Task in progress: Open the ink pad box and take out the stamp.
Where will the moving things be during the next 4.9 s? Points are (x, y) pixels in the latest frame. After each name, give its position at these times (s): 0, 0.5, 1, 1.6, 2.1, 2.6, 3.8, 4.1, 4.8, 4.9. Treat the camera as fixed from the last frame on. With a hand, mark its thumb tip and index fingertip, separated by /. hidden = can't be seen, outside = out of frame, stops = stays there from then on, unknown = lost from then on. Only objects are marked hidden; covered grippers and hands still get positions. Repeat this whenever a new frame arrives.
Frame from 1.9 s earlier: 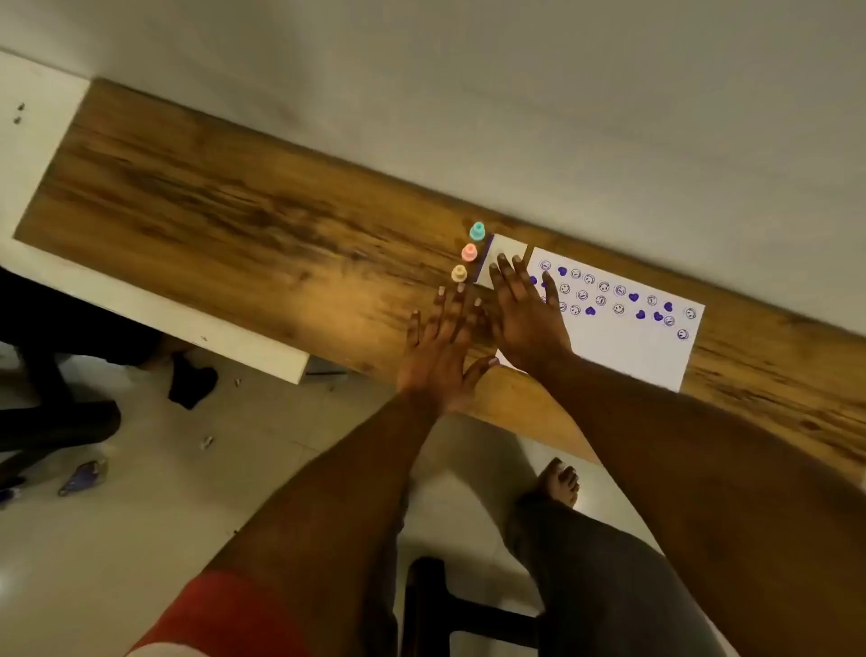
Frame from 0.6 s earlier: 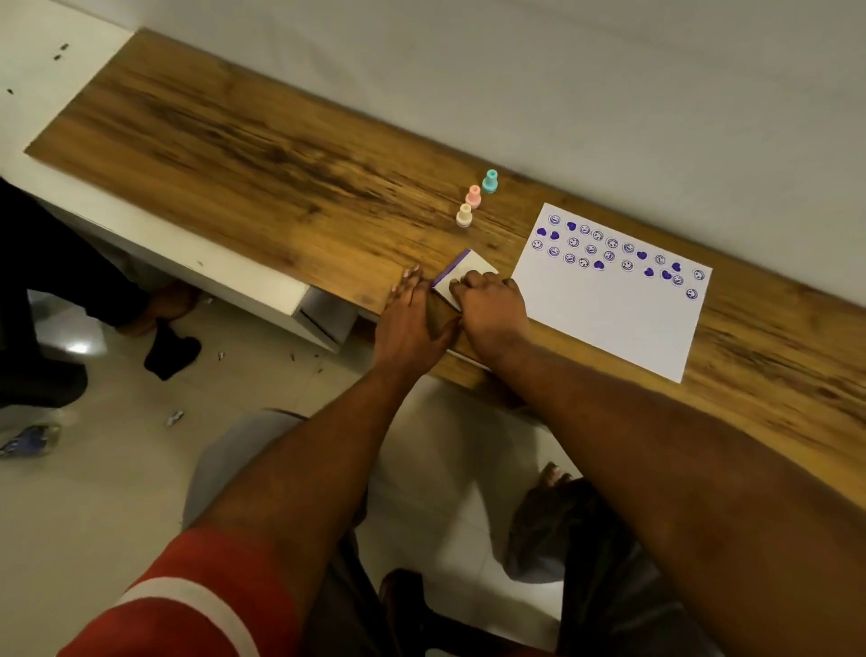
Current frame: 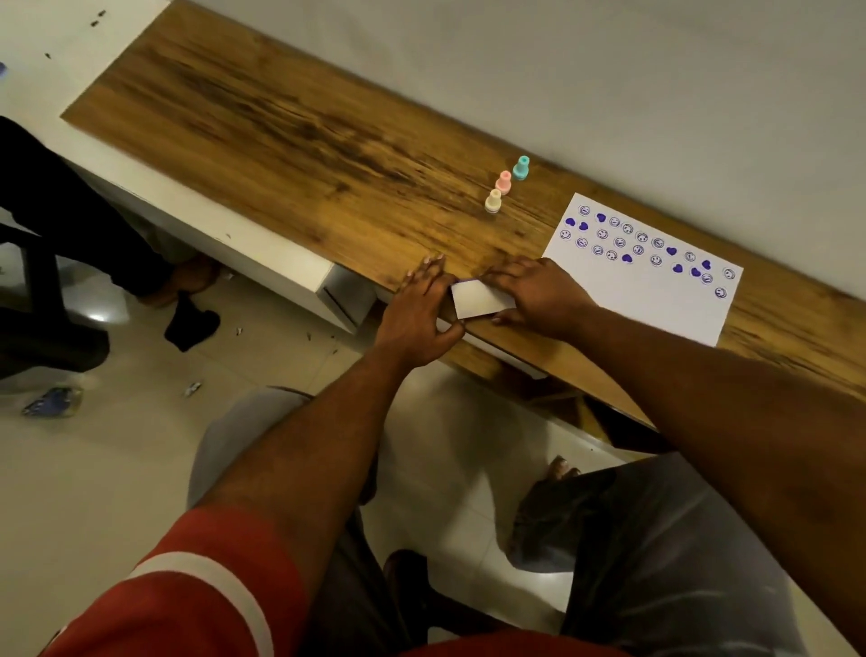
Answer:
cream stamp: (492, 202) (492, 202) (492, 202) (492, 202) (492, 202) (477, 205) (420, 249) (421, 250) (427, 252) (432, 249)
left hand: (466, 322)/(453, 276) (468, 320)/(448, 278) (468, 318)/(445, 273) (469, 318)/(443, 267) (460, 290)/(432, 260) (424, 265)/(419, 255) (418, 256)/(415, 249) (421, 259)/(416, 249) (425, 258)/(417, 250) (428, 260)/(419, 253)
right hand: (492, 317)/(483, 270) (493, 312)/(486, 273) (492, 271)/(487, 271) (487, 251)/(483, 242) (506, 202)/(514, 204) (478, 198)/(500, 191) (419, 249)/(435, 249) (420, 250)/(433, 247) (421, 247)/(443, 252) (427, 246)/(450, 251)

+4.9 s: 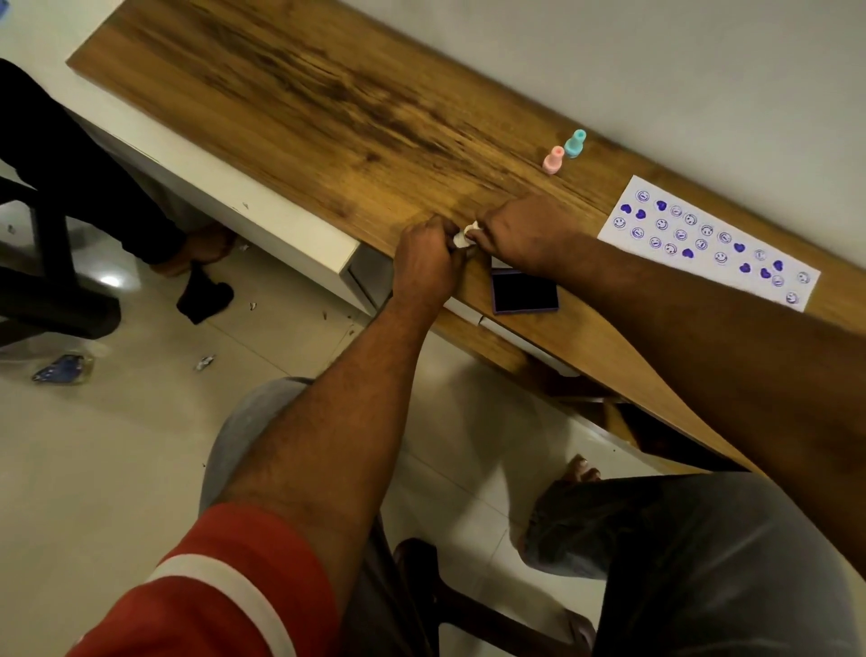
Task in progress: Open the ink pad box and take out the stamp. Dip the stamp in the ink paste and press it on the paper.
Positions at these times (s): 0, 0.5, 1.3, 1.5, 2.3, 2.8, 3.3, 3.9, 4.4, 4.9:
cream stamp: (470, 233) (531, 274) (541, 288) (544, 292) (537, 291) (631, 263) (631, 228) (647, 223) (722, 257) (706, 260)
left hand: (465, 245)/(454, 237) (514, 279)/(497, 250) (521, 309)/(510, 262) (521, 309)/(508, 262) (519, 310)/(507, 266) (539, 299)/(521, 239) (624, 301)/(603, 242) (623, 300)/(596, 253) (690, 313)/(662, 247) (688, 314)/(658, 249)
right hand: (467, 229)/(491, 236) (533, 268)/(552, 261) (554, 257)/(575, 259) (551, 305)/(561, 284) (545, 300)/(555, 283) (649, 252)/(631, 280) (638, 218)/(652, 237) (657, 213)/(664, 239) (732, 248)/(732, 283) (718, 250)/(726, 271)

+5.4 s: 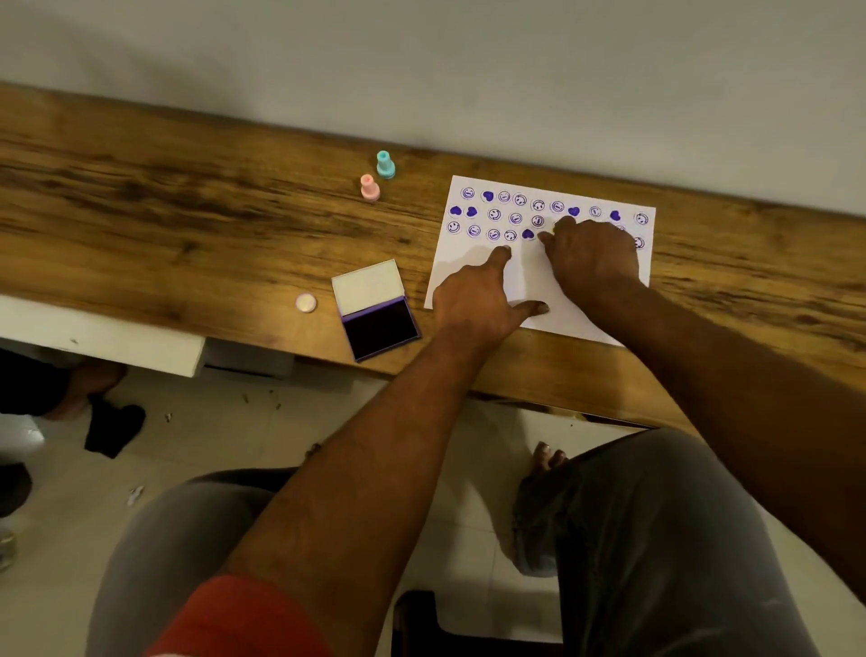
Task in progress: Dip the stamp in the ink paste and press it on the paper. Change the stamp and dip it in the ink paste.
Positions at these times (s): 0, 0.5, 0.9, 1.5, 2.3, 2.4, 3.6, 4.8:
cream stamp: (544, 241) (597, 199) (612, 243) (449, 269) (306, 301) (307, 300) hidden hidden
pink stamp: (369, 187) (369, 187) (369, 187) (369, 187) (369, 187) (369, 187) (369, 187) (336, 241)
left hand: (545, 296)/(500, 243) (542, 294)/(499, 241) (542, 291)/(499, 240) (361, 282)/(333, 237) (308, 314)/(295, 296) (309, 314)/(298, 296) (314, 311)/(296, 300) (318, 277)/(294, 249)
right hand: (548, 233)/(574, 236) (610, 194)/(598, 218) (631, 242)/(596, 264) (441, 274)/(448, 248) (300, 307)/(307, 286) (303, 308)/(307, 286) (298, 296)/(299, 300) (316, 245)/(337, 236)

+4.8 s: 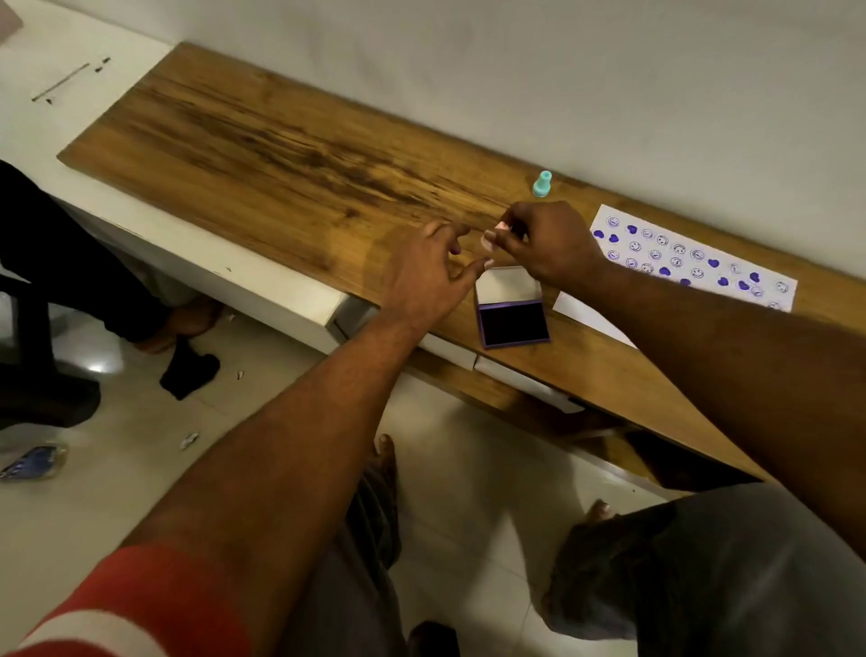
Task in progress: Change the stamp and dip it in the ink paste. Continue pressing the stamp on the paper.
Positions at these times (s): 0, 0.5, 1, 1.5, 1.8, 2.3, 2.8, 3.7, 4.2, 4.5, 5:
pink stamp: (495, 234) (509, 275) (494, 297) (530, 291) (541, 307) (536, 307) (526, 298) (528, 301) (709, 285) stops
pink round stamp cap: hidden (501, 283) (484, 299) (450, 303) hidden hidden hidden hidden (452, 304) stops
left hand: (488, 256)/(466, 229) (510, 288)/(497, 273) (501, 304)/(484, 289) (461, 303)/(437, 279) (516, 337)/(486, 284) (519, 336)/(488, 290) (518, 333)/(488, 287) (520, 335)/(487, 294) (683, 354)/(655, 290) (701, 345)/(670, 290) (702, 348)/(668, 293)
right hand: (490, 229)/(503, 228) (508, 273)/(526, 275) (503, 285)/(524, 294) (529, 287)/(543, 288) (541, 304)/(549, 296) (533, 298)/(547, 291) (526, 292)/(543, 287) (532, 310)/(544, 299) (732, 274)/(715, 302) (728, 271)/(714, 301) (720, 272)/(725, 304)

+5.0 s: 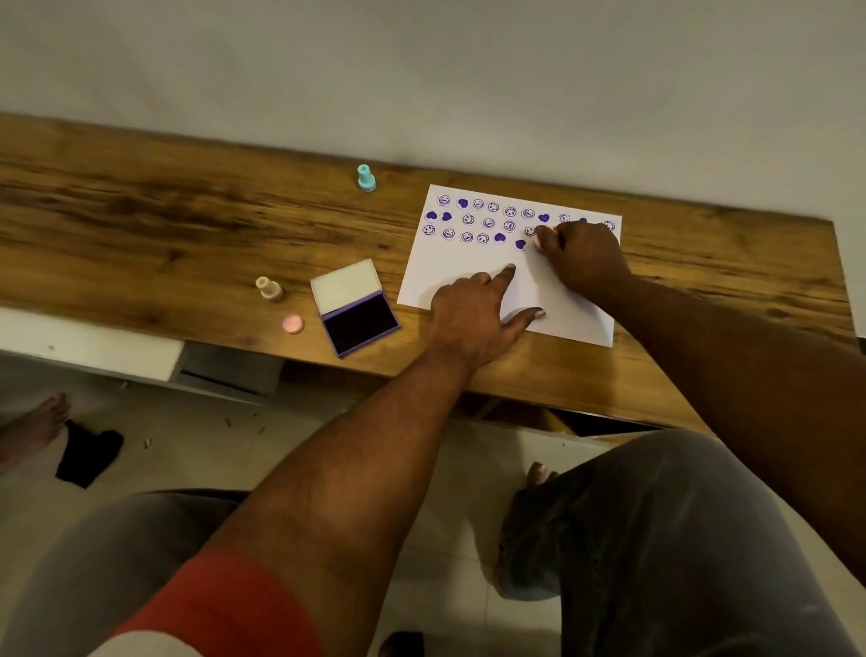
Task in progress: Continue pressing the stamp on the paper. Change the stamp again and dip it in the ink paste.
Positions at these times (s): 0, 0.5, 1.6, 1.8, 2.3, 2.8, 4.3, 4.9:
pink stamp: (539, 241) (539, 229) (582, 196) (563, 210) (360, 255) (249, 333) (250, 323) (250, 323)
teal stamp: (367, 177) (367, 177) (367, 177) (367, 177) (367, 177) (367, 177) (359, 182) (349, 274)
left hand: (536, 305)/(502, 258) (536, 304)/(501, 257) (517, 297)/(491, 243) (451, 297)/(421, 253) (293, 329)/(256, 312) (288, 332)/(270, 320) (281, 329)/(246, 312) (335, 328)/(303, 295)
right hand: (542, 227)/(557, 255) (545, 208)/(560, 237) (603, 186)/(576, 207) (587, 204)/(563, 225) (371, 244)/(383, 228) (275, 328)/(275, 310) (352, 202)/(349, 156) (326, 269)/(349, 269)

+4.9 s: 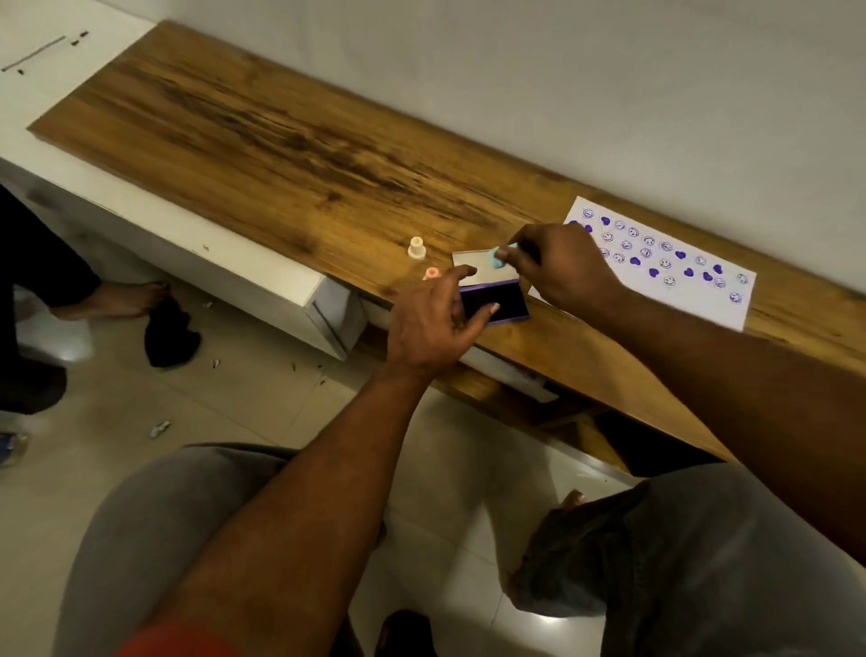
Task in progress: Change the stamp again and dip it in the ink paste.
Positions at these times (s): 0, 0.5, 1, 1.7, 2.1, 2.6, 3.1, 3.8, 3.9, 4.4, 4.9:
teal stamp: (501, 257) (489, 283) (465, 294) (535, 295) (522, 300) (518, 298) (519, 291) (515, 302) (514, 297) stops
teal round stamp cap: hidden (485, 286) (457, 297) (441, 307) hidden hidden hidden hidden hidden hidden hidden
left hand: (491, 301)/(465, 264) (490, 290)/(476, 265) (460, 302)/(445, 281) (454, 311)/(431, 276) (498, 310)/(481, 264) (500, 314)/(479, 269) stops
right hand: (501, 245)/(511, 252) (495, 265)/(520, 288) (470, 285)/(489, 288) (532, 288)/(552, 307) (519, 296)/(529, 289) (512, 297)/(526, 281) (509, 291)/(527, 278) (514, 305)/(527, 293) stops

